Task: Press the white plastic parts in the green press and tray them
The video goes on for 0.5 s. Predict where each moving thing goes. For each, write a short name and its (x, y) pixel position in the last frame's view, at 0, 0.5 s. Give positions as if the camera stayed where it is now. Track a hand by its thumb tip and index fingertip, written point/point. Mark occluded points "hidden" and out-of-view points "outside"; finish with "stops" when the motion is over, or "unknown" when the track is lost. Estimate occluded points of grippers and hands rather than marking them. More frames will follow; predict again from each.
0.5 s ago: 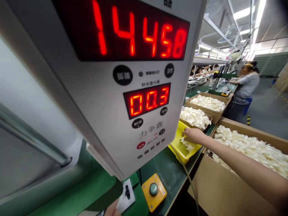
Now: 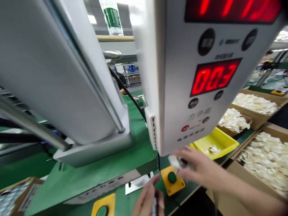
white plastic part: (176, 162) (141, 214)
right hand: (179, 167)/(173, 155) outside

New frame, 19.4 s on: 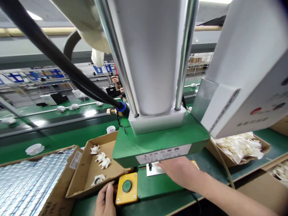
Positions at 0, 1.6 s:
right hand: (160, 163)/(153, 159) (190, 155)/(188, 154)

